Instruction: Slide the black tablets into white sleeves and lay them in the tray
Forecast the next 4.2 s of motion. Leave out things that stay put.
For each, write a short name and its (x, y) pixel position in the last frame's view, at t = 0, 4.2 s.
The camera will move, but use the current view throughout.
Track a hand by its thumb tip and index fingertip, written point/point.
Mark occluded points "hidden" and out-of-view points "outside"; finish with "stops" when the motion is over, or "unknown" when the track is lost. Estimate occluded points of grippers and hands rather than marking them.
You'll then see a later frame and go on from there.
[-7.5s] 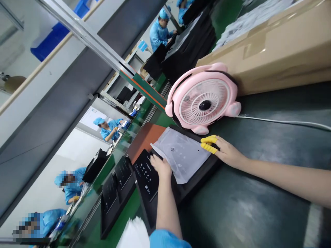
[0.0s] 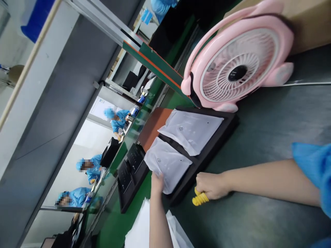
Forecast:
white sleeve: (167, 163) (147, 136)
left hand: (157, 174)/(156, 171) outside/(151, 245)
right hand: (201, 201)/(210, 197) (203, 168)/(195, 154)

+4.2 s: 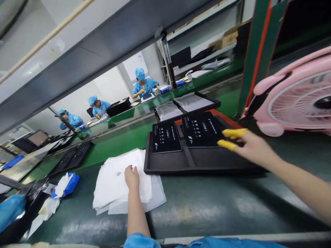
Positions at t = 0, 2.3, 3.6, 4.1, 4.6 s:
black tablet: (203, 130) (203, 130) (247, 165) (225, 179) (206, 191)
white sleeve: (123, 179) (123, 179) hidden hidden (136, 197)
black tray: (186, 107) (190, 99) (198, 102) stops
right hand: (218, 146)/(217, 137) (183, 105)/(188, 105) (324, 170)/(312, 175) unknown

